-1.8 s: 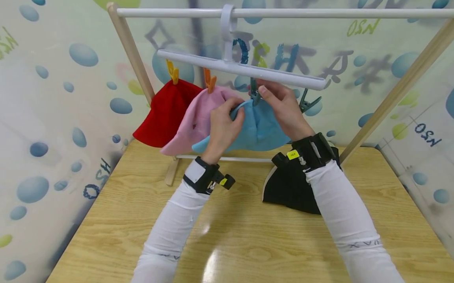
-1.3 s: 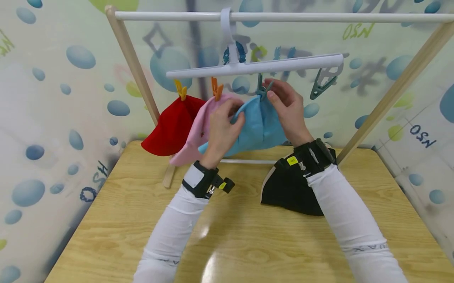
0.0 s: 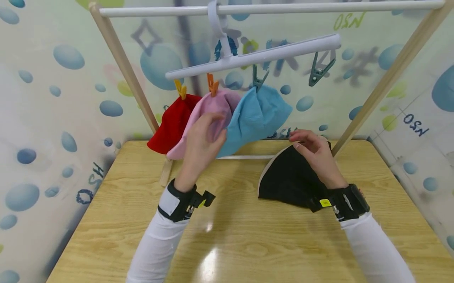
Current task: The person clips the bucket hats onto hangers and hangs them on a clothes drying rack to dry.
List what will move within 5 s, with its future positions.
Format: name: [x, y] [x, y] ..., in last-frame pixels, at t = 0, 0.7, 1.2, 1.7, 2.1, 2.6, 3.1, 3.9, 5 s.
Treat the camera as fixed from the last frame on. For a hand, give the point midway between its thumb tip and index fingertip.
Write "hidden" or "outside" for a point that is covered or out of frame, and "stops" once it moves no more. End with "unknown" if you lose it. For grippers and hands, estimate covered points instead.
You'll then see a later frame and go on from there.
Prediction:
black bucket hat: [292, 178] [292, 178] [292, 178] [292, 178] [292, 178] [298, 174] [294, 178] [277, 185] [275, 178]
left hand: [219, 123] [233, 136] [243, 141] [254, 150] [266, 168] [281, 201] [269, 204] [254, 205] [265, 188]
right hand: [289, 141] [297, 158] [298, 163] [306, 167] [310, 171] [316, 176] [314, 177] [312, 175] [312, 168]

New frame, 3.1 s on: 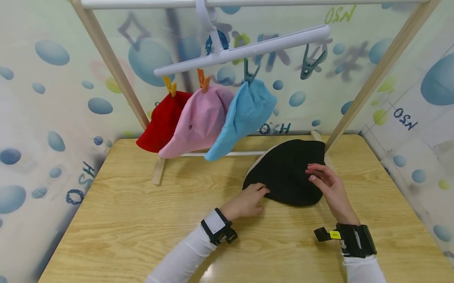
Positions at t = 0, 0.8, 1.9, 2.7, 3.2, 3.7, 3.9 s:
black bucket hat: [287, 173] [270, 180] [268, 173] [265, 168] [272, 164] [277, 152] [277, 147]
left hand: [263, 200] [248, 201] [258, 184] [256, 166] [262, 151] [262, 138] [262, 133]
right hand: [306, 172] [305, 170] [305, 163] [308, 139] [318, 93] [324, 49] [321, 53]

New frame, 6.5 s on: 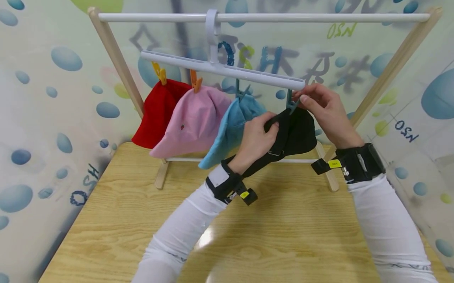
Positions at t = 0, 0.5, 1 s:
white hanger with clips: [221, 69] [227, 69] [232, 69]
left hand: [276, 121] [270, 134] [271, 154]
right hand: [296, 95] [301, 93] [308, 86]

